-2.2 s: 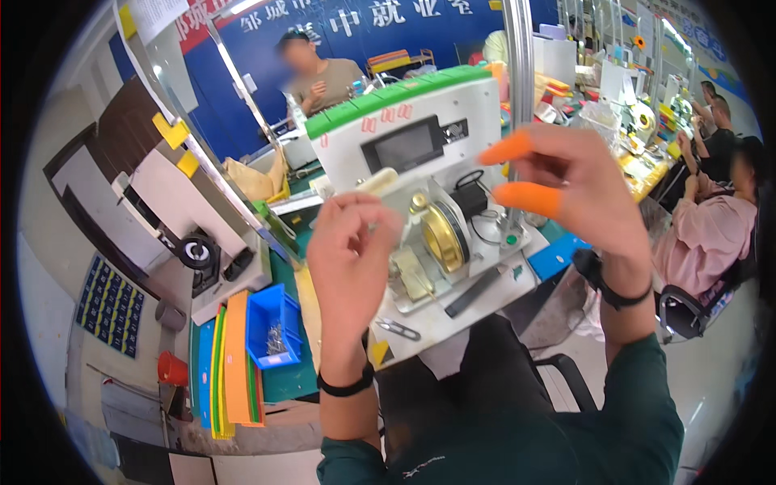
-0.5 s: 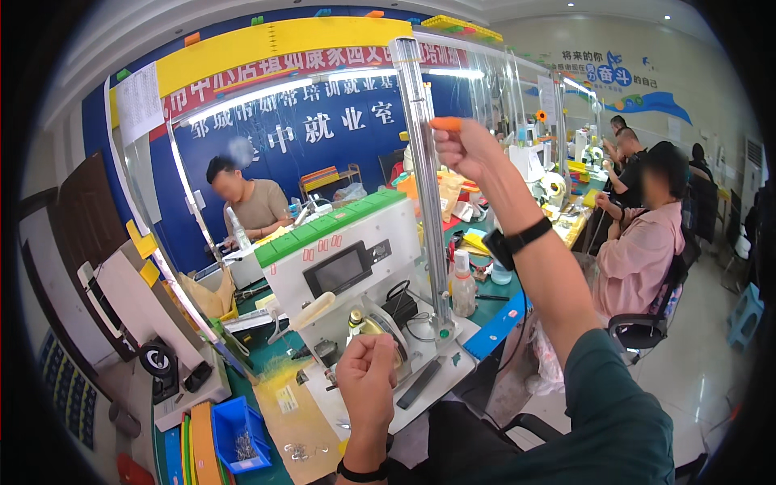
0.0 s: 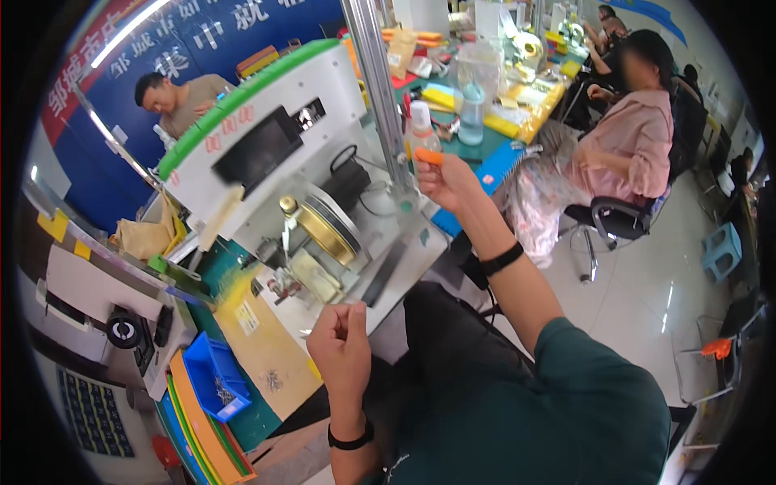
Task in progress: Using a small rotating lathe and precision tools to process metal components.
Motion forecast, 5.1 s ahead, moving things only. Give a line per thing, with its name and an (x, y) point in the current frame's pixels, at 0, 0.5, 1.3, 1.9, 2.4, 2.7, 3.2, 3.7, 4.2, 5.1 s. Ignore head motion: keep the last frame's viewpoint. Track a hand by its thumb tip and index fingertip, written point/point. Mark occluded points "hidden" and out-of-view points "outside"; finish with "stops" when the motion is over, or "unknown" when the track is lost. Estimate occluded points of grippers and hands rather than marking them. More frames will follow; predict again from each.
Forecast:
left hand: (357, 305)/(359, 318) (358, 308)/(360, 321) (284, 324)/(279, 328) (316, 242)/(316, 239) (290, 281)/(287, 282) (331, 395)/(332, 391) (298, 385)/(292, 384) (296, 368)/(292, 371) (276, 363)/(269, 364) (261, 272)/(257, 273)
right hand: (422, 150)/(416, 153) (412, 170)/(405, 170) (351, 273)/(341, 267) (339, 233)/(332, 233) (359, 221)/(352, 213) (345, 307)/(325, 291) (307, 358)/(300, 360) (307, 356)/(299, 355) (288, 348)/(289, 345) (302, 273)/(306, 270)

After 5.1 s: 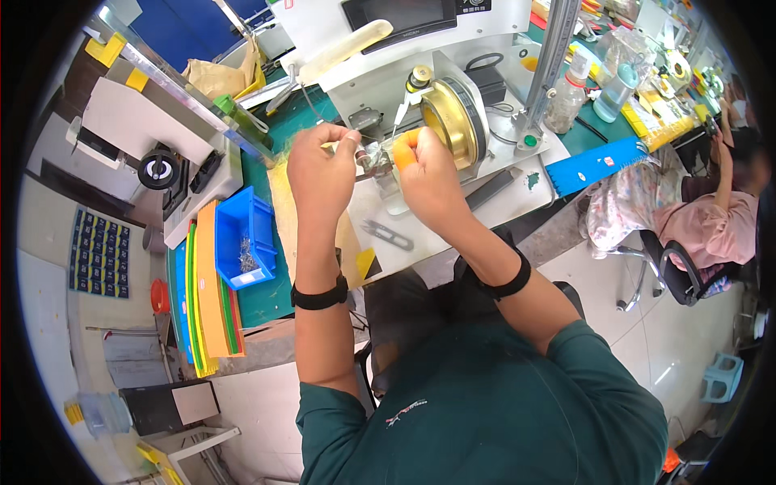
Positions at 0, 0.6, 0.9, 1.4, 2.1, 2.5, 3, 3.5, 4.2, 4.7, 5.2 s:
left hand: (350, 136)/(344, 136) (344, 158)/(352, 174) (349, 164)/(364, 188) (362, 173)/(378, 192) (355, 165)/(367, 192) (359, 171)/(373, 191) (360, 175)/(379, 196) (426, 173)/(430, 178) (356, 165)/(354, 181) (353, 167)/(351, 181) (348, 165)/(346, 180)
right hand: (398, 153)/(403, 152) (398, 154)/(401, 154) (397, 153)/(400, 154) (395, 151)/(395, 150) (394, 155)/(395, 152) (392, 147)/(394, 148) (379, 234)/(383, 213) (459, 265)/(481, 232) (415, 195)/(414, 176) (391, 157)/(381, 145) (393, 152)/(390, 146)

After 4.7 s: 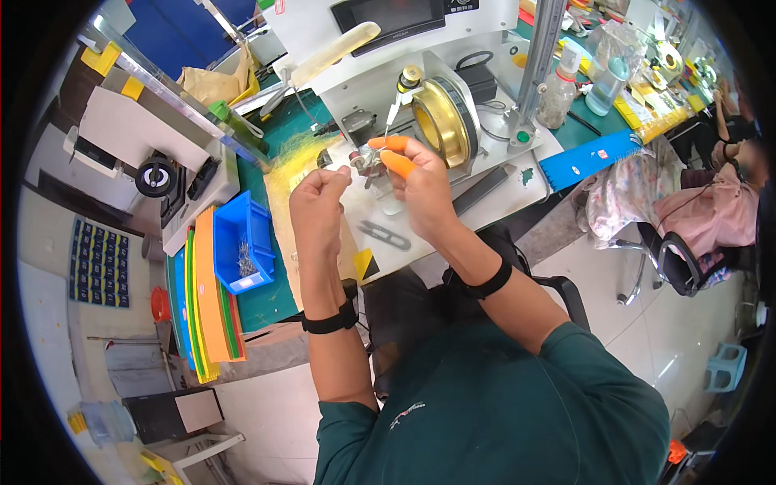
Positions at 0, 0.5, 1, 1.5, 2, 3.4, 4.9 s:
left hand: (348, 169)/(346, 182) (342, 167)/(341, 181) (350, 170)/(350, 182) (299, 172)/(286, 161) (383, 139)/(383, 138) (361, 134)/(363, 122) (388, 182)/(385, 183)
right hand: (385, 157)/(374, 145) (386, 152)/(383, 146) (388, 148)/(384, 147) (383, 144)/(382, 145) (379, 143)/(374, 142) (387, 147)/(384, 141) (427, 202)/(431, 198)

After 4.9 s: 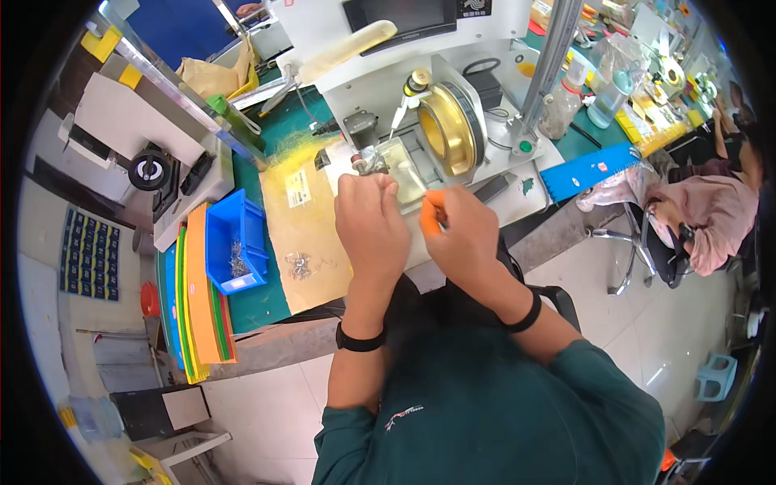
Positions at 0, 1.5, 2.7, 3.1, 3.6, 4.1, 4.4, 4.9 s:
left hand: (389, 185)/(385, 187) (367, 166)/(362, 163) (317, 176)/(318, 173) (314, 174)/(317, 177) (323, 171)/(327, 172) (345, 169)/(345, 174) (341, 171)/(340, 175) (353, 166)/(349, 169)
right hand: (427, 208)/(432, 204) (393, 266)/(394, 247) (438, 291)/(444, 274) (440, 280)/(448, 272) (451, 269)/(456, 264) (467, 266)/(469, 258) (464, 267)/(467, 258) (472, 265)/(474, 256)

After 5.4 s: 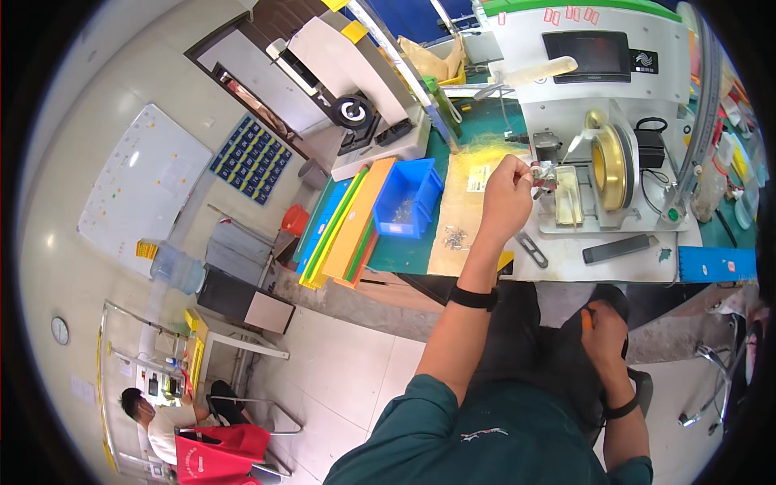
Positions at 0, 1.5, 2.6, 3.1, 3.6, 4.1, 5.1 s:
gray metal thread snips: (531, 250) (524, 244) (569, 257) (570, 222) (569, 210) (571, 209) (518, 239)
left hand: (527, 175)/(526, 177) (530, 180)/(526, 180) (482, 198)/(481, 179) (542, 171)/(540, 169) (548, 164)/(547, 171) (544, 169)/(541, 174) (475, 123)/(471, 136)
right hand: (586, 315)/(593, 310) (526, 260)/(534, 253) (567, 235)/(560, 244) (578, 191)/(560, 198) (573, 189)/(561, 195) (575, 187)/(557, 188) (516, 236)/(532, 202)

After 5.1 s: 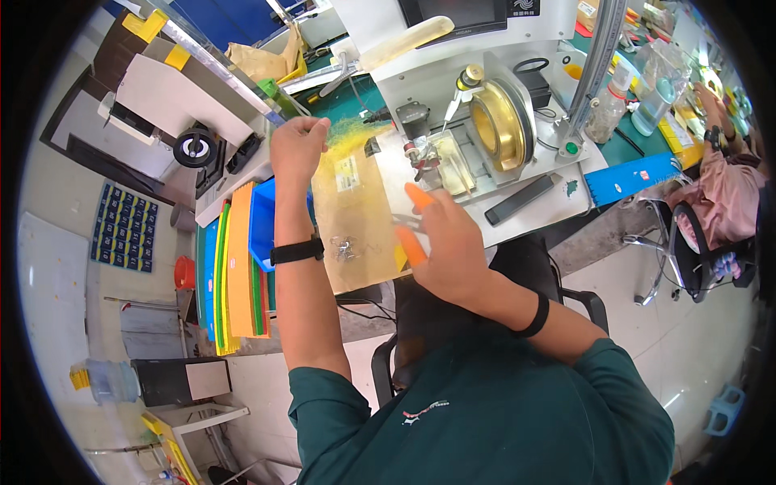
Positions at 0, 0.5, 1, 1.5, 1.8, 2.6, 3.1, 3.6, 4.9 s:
small white glue bottle: hidden hidden hidden hidden hidden hidden (626, 83) (549, 144) (521, 141)
left hand: (327, 117)/(326, 131) (386, 132)/(403, 183) (398, 131)/(405, 190) (430, 140)/(424, 139) (425, 145)/(421, 144) (439, 180)/(439, 180) (447, 168)/(447, 167) (451, 183)/(450, 180) (450, 185)/(448, 186)
right hand: (409, 229)/(415, 189) (443, 149)/(442, 148) (442, 143)/(439, 144) (446, 151)/(443, 146) (443, 150)/(441, 145) (532, 178)/(524, 167) (613, 72)/(626, 77) (527, 151)/(529, 110) (499, 142)/(502, 121)

